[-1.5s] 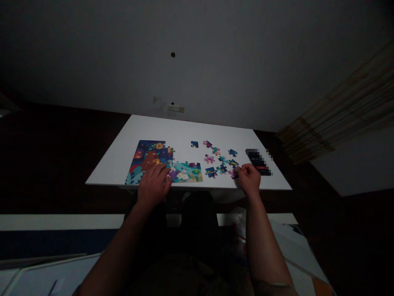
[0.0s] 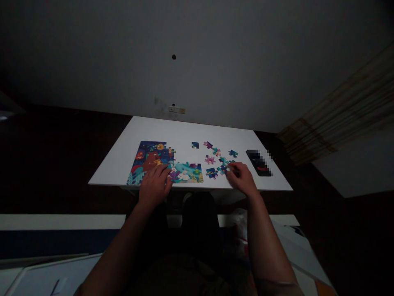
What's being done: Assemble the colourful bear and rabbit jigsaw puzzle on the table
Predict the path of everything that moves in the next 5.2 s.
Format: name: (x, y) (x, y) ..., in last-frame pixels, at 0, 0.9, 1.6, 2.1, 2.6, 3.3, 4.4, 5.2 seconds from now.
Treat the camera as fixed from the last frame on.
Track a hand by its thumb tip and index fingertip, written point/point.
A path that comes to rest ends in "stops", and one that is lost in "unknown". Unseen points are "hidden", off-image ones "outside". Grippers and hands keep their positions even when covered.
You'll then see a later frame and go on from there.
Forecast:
teal puzzle piece: (224, 160) (224, 160) (224, 160) (224, 160) (224, 160) (223, 160) (203, 166) (203, 166)
right hand: (228, 172)/(227, 168) (225, 173)/(223, 170) (234, 163)/(237, 163) (244, 162)/(248, 166) (233, 163)/(233, 163) (223, 162)/(222, 157) (204, 168)/(201, 163) (205, 174)/(201, 162)

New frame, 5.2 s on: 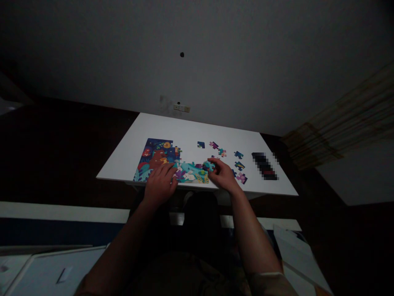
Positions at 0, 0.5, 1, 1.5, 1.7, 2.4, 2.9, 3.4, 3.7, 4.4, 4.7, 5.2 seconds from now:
teal puzzle piece: (209, 166) (209, 166) (209, 166) (209, 166) (209, 166) (206, 168) (207, 168) (207, 167) (207, 167) (238, 158) (229, 159) (228, 161)
right hand: (210, 174)/(206, 162) (209, 172)/(205, 163) (208, 172)/(206, 162) (208, 172)/(206, 162) (208, 172)/(206, 162) (208, 171)/(205, 165) (209, 170)/(207, 165) (210, 170)/(207, 165) (210, 170)/(207, 165) (239, 158)/(241, 158) (228, 160)/(227, 159) (215, 163)/(214, 158)

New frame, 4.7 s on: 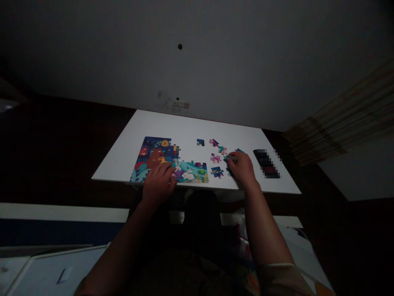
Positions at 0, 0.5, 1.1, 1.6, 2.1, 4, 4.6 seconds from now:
pink puzzle piece: (215, 159) (215, 158) (196, 158) (186, 156) (186, 156) (216, 159) (216, 159)
right hand: (228, 158)/(227, 157) (215, 162)/(214, 156) (199, 156)/(198, 154) (190, 156)/(187, 153) (188, 156)/(185, 153) (220, 154)/(219, 146) (222, 156)/(222, 151)

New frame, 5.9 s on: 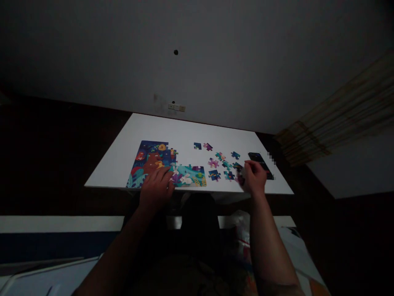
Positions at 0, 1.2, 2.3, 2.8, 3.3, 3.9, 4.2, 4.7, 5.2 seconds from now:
navy, green and yellow puzzle piece: (238, 167) (238, 167) (237, 165) (185, 151) (181, 147) (177, 146) (176, 145) (172, 146) (173, 147)
right hand: (246, 165)/(245, 166) (254, 168)/(259, 186) (235, 163)/(238, 163) (185, 151)/(187, 149) (181, 148)/(181, 146) (178, 146)/(176, 145) (176, 143)/(177, 143) (172, 144)/(172, 144) (173, 144)/(173, 144)

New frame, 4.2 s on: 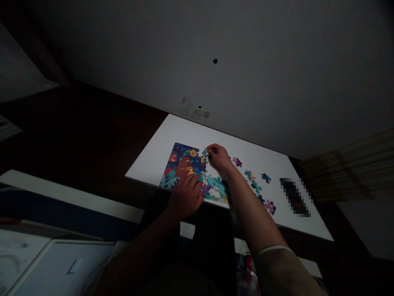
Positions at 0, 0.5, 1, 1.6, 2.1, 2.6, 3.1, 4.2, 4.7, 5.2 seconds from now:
navy, green and yellow puzzle piece: (206, 152) (201, 152) (202, 153) (202, 153) (203, 153) (210, 154) (208, 153) (272, 191) stops
left hand: (198, 191)/(204, 185) (198, 192)/(203, 185) (198, 191)/(204, 185) (198, 192)/(204, 185) (198, 191)/(203, 184) (197, 190)/(203, 184) (197, 189)/(202, 183) (198, 186)/(203, 175) (198, 185)/(201, 176) (198, 187)/(202, 178)
right hand: (207, 150)/(207, 150) (202, 150)/(202, 150) (203, 151)/(203, 151) (203, 151)/(203, 151) (200, 156)/(201, 152) (210, 154)/(210, 153) (209, 154)/(206, 151) (276, 192)/(270, 187) (276, 188)/(270, 185) unknown

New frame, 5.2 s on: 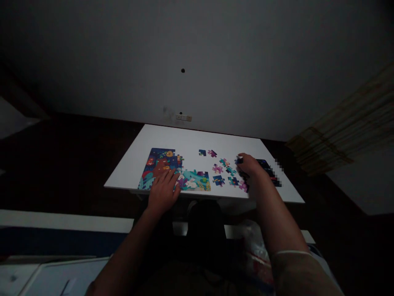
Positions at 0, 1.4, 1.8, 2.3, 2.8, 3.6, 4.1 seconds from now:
dark blue puzzle piece: hidden (205, 159) (203, 159) (182, 154) stops

